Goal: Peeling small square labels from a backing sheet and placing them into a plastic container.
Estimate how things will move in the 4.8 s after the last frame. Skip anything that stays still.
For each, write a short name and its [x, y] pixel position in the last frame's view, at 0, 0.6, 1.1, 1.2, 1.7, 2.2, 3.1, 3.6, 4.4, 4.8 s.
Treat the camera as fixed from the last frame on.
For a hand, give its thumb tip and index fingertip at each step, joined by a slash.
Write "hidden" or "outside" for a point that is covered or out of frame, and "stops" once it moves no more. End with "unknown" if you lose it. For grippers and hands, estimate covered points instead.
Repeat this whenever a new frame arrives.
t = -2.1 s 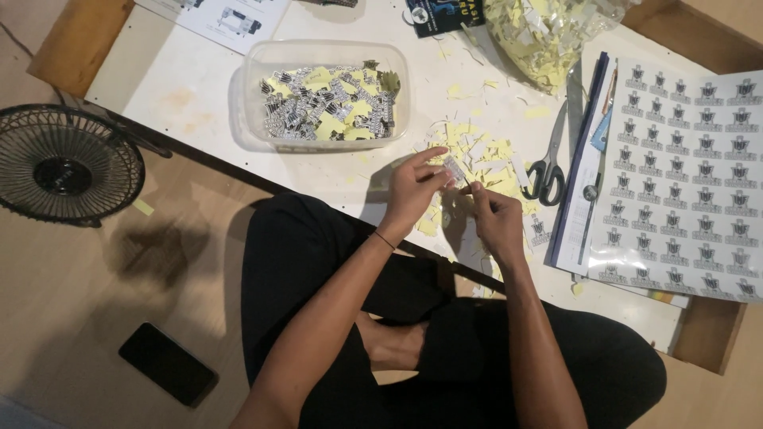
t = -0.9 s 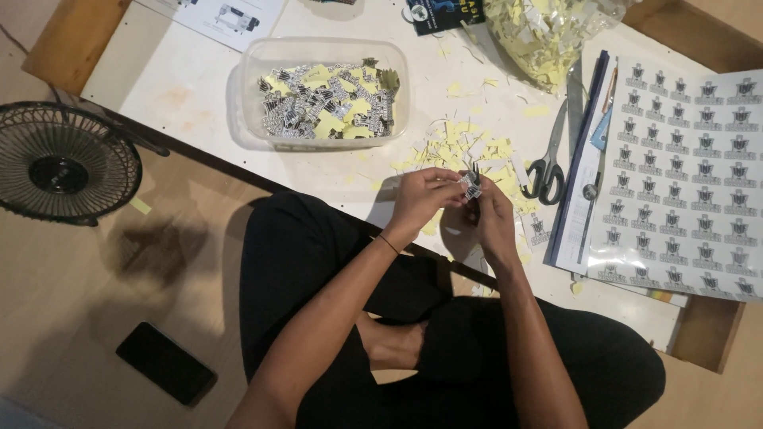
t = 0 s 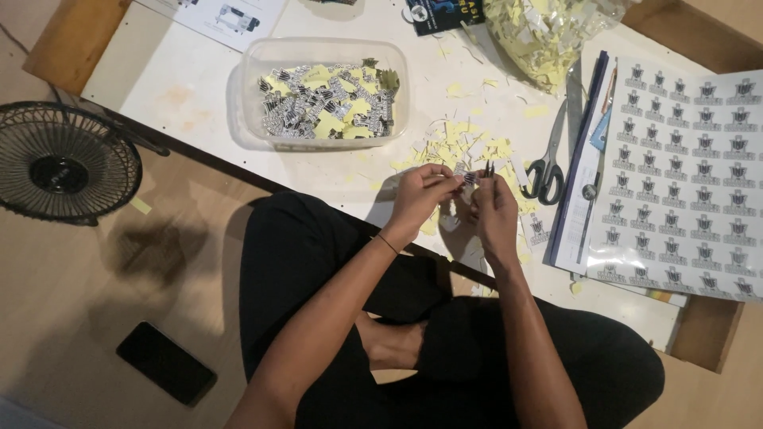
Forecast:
small black-and-white printed label: [469, 180] [456, 166] [461, 167] [467, 179] [470, 185] [451, 179] [453, 179] [449, 177] [457, 189] [456, 187]
small black thread snips: [489, 174] [470, 183] [474, 178] [493, 186] [489, 181] [471, 187] stops
left hand: [460, 178]/[452, 177] [452, 174]/[447, 172] [456, 178]/[451, 172] [463, 188]/[458, 174] [465, 182]/[468, 178] [456, 175]/[460, 171] [457, 178]/[458, 172] stops
right hand: [486, 179]/[472, 176] [481, 181]/[459, 188] [485, 180]/[465, 186] [485, 176]/[476, 178] [477, 184]/[473, 195] [483, 174]/[474, 213] [478, 176]/[472, 222] [480, 177]/[461, 202] [478, 184]/[457, 193] [475, 182]/[460, 213]

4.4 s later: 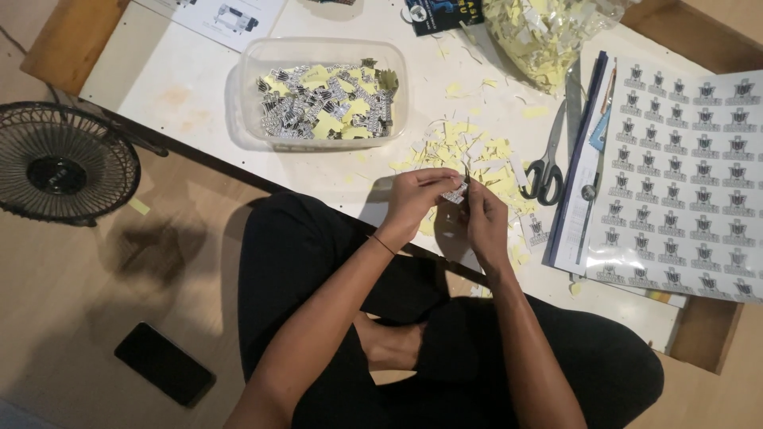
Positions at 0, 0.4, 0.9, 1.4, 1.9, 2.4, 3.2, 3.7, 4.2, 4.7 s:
small black-and-white printed label: [455, 189] [455, 188] [454, 189] [455, 192] [444, 175] [439, 170] [439, 170] [437, 174] [442, 162] [444, 165]
small black thread snips: [467, 187] [464, 186] [463, 187] [483, 191] [470, 182] [461, 187] [459, 188] [464, 181] [457, 189] [455, 192]
left hand: [460, 182]/[455, 173] [455, 179]/[451, 172] [455, 182]/[453, 174] [459, 188]/[457, 170] [446, 183]/[444, 173] [447, 176]/[448, 166] stops
right hand: [476, 184]/[455, 194] [473, 183]/[459, 214] [471, 181]/[458, 214] [463, 187]/[459, 192] [471, 182]/[455, 196] [467, 183]/[450, 206] [466, 185]/[450, 202] [479, 183]/[457, 189] [461, 184]/[460, 227] [458, 185]/[452, 222]

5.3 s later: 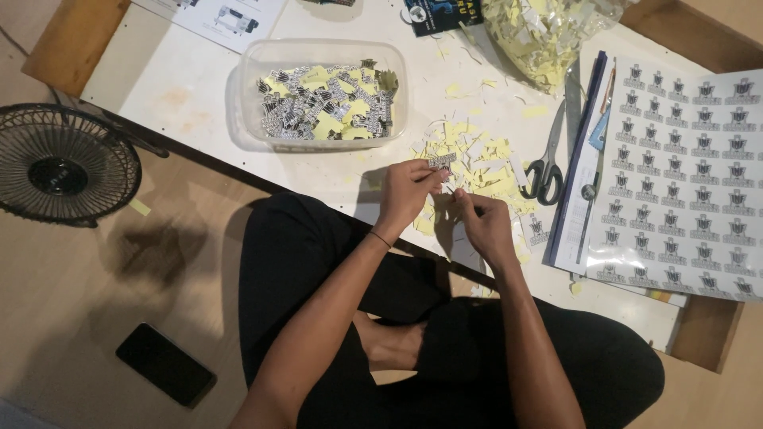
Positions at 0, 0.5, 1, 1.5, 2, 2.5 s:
small black-and-white printed label: [442, 164] [461, 182] [449, 171] stops
small black thread snips: [455, 194] [485, 189] [462, 187] stops
left hand: [445, 174]/[440, 173] [457, 184]/[455, 178] [451, 171]/[445, 167] stops
right hand: [458, 192]/[452, 221] [468, 190]/[468, 192] [471, 181]/[451, 197] [466, 186]/[452, 203] stops

